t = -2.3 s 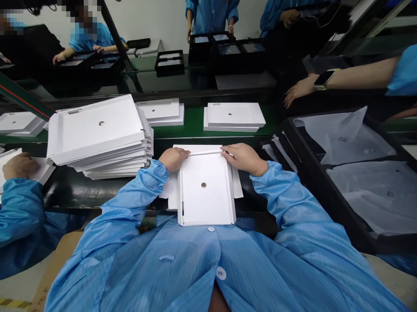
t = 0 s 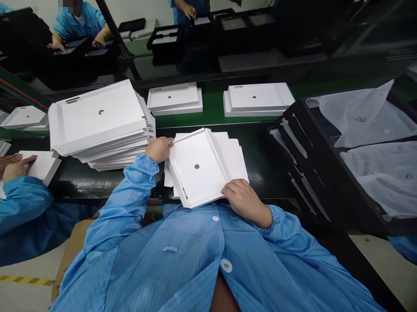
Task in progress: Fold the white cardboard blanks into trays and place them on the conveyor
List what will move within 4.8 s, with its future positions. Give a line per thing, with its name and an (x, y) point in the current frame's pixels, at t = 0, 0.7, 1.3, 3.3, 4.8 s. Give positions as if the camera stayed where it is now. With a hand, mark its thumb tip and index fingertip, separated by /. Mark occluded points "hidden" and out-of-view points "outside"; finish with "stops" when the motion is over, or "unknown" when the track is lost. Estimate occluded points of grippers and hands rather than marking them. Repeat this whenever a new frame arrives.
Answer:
folded white cardboard tray: (197, 167) (200, 171) (199, 171) hidden (90, 117)
white die-cut cardboard blank: (233, 158) (233, 158) (233, 158) (233, 158) (202, 168)
right hand: (223, 195)/(223, 195) (223, 200)/(224, 198) (223, 198)/(223, 199) (230, 186)/(227, 183) (226, 168)/(223, 163)

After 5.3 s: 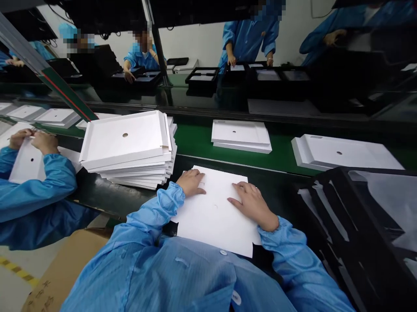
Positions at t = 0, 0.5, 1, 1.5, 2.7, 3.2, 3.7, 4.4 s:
white die-cut cardboard blank: (215, 206) (217, 211) (217, 216) (218, 222) (219, 208) (216, 205) stops
left hand: (205, 194)/(205, 178) (205, 191)/(203, 179) (208, 199)/(205, 197) (218, 209)/(213, 200) (215, 190)/(216, 191) (217, 185)/(220, 180) stops
right hand: (231, 198)/(232, 185) (229, 196)/(232, 184) (239, 203)/(232, 197) (222, 208)/(223, 199) (229, 193)/(228, 194) (227, 188)/(225, 183) (226, 189)/(225, 183) (235, 189)/(232, 185)

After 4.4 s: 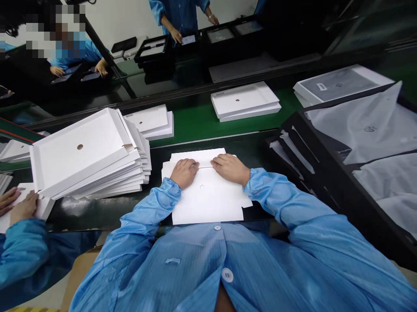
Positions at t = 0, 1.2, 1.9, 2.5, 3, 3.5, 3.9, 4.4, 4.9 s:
left hand: (197, 169)/(199, 165) (196, 167)/(197, 165) (181, 173)/(183, 168) (184, 173)/(187, 166) (185, 174)/(187, 168) (184, 175)/(186, 171) (183, 173)/(184, 172) (181, 173)/(183, 172) (175, 170)/(181, 170)
right hand: (216, 166)/(212, 164) (224, 165)/(225, 166) (219, 170)/(221, 168) (187, 174)/(186, 166) (188, 174)/(188, 168) (187, 175)/(189, 171) (186, 173)/(190, 174) (187, 173)/(191, 173) (227, 163)/(225, 162)

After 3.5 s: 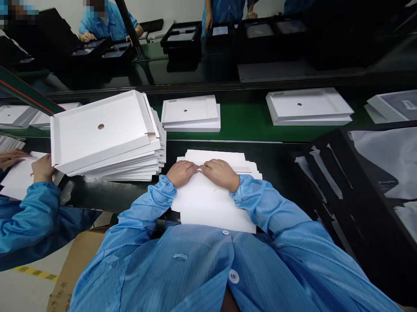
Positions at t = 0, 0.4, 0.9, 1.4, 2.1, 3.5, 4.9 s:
white die-cut cardboard blank: (214, 191) (214, 191) (215, 191) (215, 186) (218, 183) (217, 186) (216, 187)
left hand: (197, 171)/(199, 167) (195, 169)/(196, 168) (194, 168)/(196, 168) (188, 165)/(193, 166) (186, 167)/(181, 155) (197, 160)/(200, 153) (208, 166)/(211, 165)
right hand: (201, 171)/(201, 168) (200, 170)/(202, 171) (201, 170)/(204, 170) (244, 166)/(242, 165) (254, 166)/(250, 167) (231, 158)/(231, 153) (226, 166)/(222, 162)

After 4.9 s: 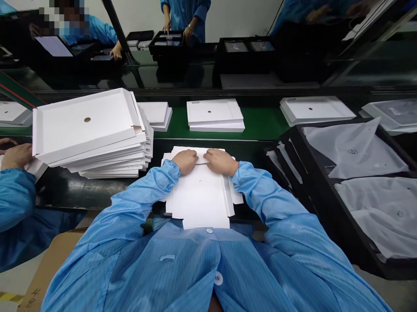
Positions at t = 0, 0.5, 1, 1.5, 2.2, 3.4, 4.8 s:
left hand: (193, 162)/(195, 161) (194, 156)/(197, 155) (198, 160)/(199, 161) (200, 160)/(199, 160) (200, 155)/(203, 151) (197, 154)/(197, 152) (193, 151)/(196, 152)
right hand: (208, 161)/(205, 159) (206, 157)/(204, 157) (204, 160)/(204, 159) (207, 159)/(205, 160) (208, 154)/(207, 151) (207, 154)/(203, 150) (212, 155)/(211, 152)

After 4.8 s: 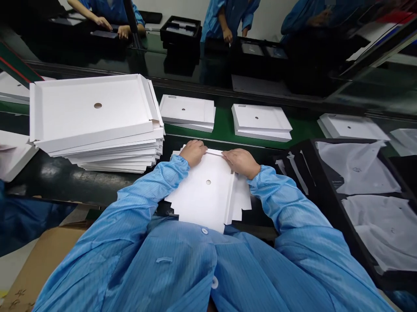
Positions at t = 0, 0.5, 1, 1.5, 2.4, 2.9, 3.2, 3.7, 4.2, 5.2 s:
white die-cut cardboard blank: (208, 182) (211, 183) (211, 184) (211, 184) (211, 183) (219, 170) (213, 174) (208, 176) (210, 176) (213, 180)
right hand: (223, 157)/(222, 153) (222, 156)/(220, 153) (215, 155)/(213, 155) (207, 156)/(206, 153) (235, 156)/(228, 155) (253, 152)/(248, 149) (262, 169)/(255, 178) (258, 185)/(248, 186) (252, 201)/(247, 197) (250, 211)/(246, 197)

